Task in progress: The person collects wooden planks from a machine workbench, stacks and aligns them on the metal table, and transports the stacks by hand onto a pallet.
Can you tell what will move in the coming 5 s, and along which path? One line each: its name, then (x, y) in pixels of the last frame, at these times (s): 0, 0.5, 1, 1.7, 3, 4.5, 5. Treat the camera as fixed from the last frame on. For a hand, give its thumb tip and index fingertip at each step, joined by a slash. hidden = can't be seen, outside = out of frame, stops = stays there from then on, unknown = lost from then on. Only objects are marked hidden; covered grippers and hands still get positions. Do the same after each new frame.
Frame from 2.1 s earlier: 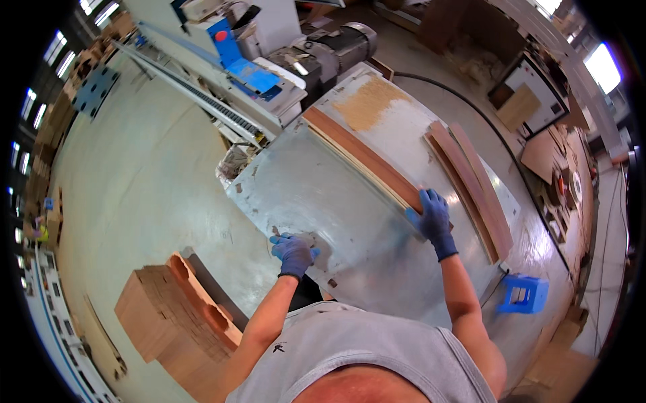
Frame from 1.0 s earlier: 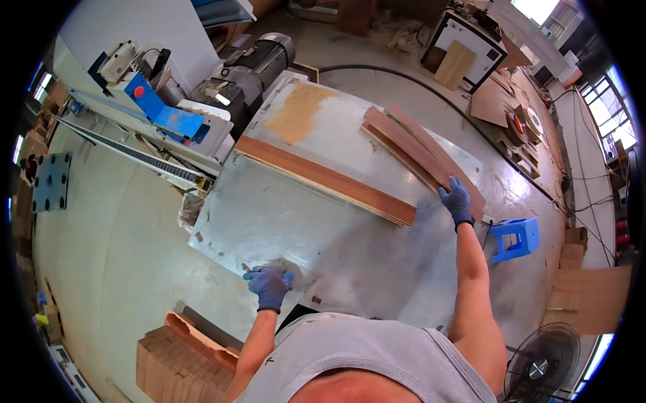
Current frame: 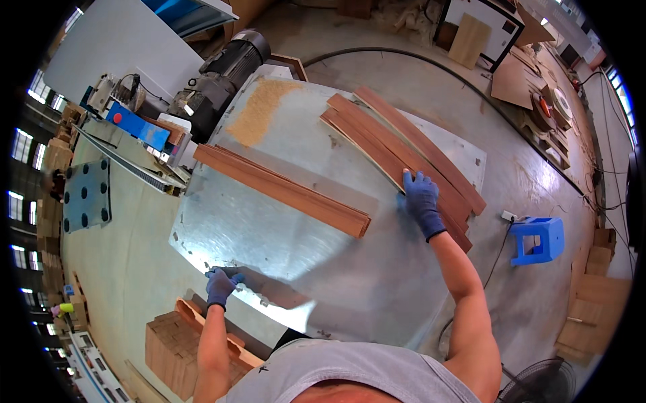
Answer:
small bunch of wooden planks: (406, 161) (403, 162) (394, 167) (400, 162) (421, 136) (282, 223) (210, 236)
left hand: (242, 277)/(216, 270) (241, 276)/(217, 270) (239, 277)/(217, 271) (243, 276)/(217, 268) (242, 279)/(219, 276) (251, 269)/(221, 265) (248, 295)/(236, 290)
right hand: (402, 193)/(408, 171) (399, 194)/(402, 172) (393, 199)/(397, 178) (396, 188)/(403, 168) (426, 153)/(430, 132) (321, 259)/(317, 220) (224, 244)/(214, 222)

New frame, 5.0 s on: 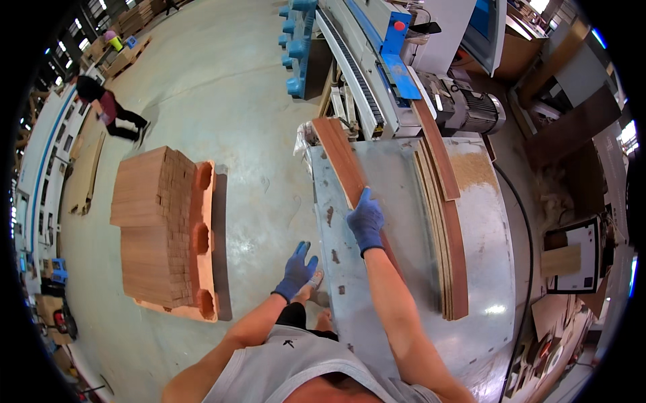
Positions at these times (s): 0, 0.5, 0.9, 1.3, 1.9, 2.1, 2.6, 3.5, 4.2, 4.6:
thick stack of wooden planks: (444, 228) (444, 228) (444, 228) (444, 228) (446, 221) (445, 224) (439, 287) (390, 368) (386, 377) (385, 382)
single wooden plank: (432, 136) (432, 136) (434, 138) (445, 182) hidden hidden hidden hidden hidden hidden
left hand: (315, 259)/(308, 243) (306, 242)/(301, 228) (306, 246)/(303, 234) (303, 257)/(299, 246) (448, 253)/(440, 254) (456, 255)/(449, 253) (430, 320)/(427, 311) (345, 391)/(348, 376) (345, 398)/(348, 380) (346, 400)/(350, 382)
right hand: (355, 211)/(369, 190) (382, 190)/(402, 176) (439, 178)/(448, 171) (454, 259)/(462, 249) (450, 226)/(446, 229) (450, 233)/(441, 235) (436, 298)/(427, 290) (375, 380)/(380, 365) (375, 377)/(377, 362) (364, 392)/(367, 369)

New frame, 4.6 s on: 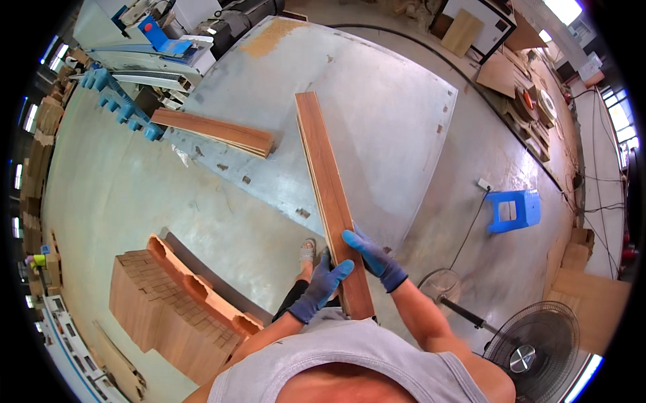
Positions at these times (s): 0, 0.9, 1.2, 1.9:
thick stack of wooden planks: (331, 196) (349, 146) stops
left hand: (350, 261)/(342, 244) (348, 222)/(352, 230) (277, 117)/(279, 119) (300, 90)/(311, 92)
right hand: (345, 233)/(340, 219) (363, 196)/(378, 164) (366, 201)/(381, 167) (363, 198)/(382, 160)

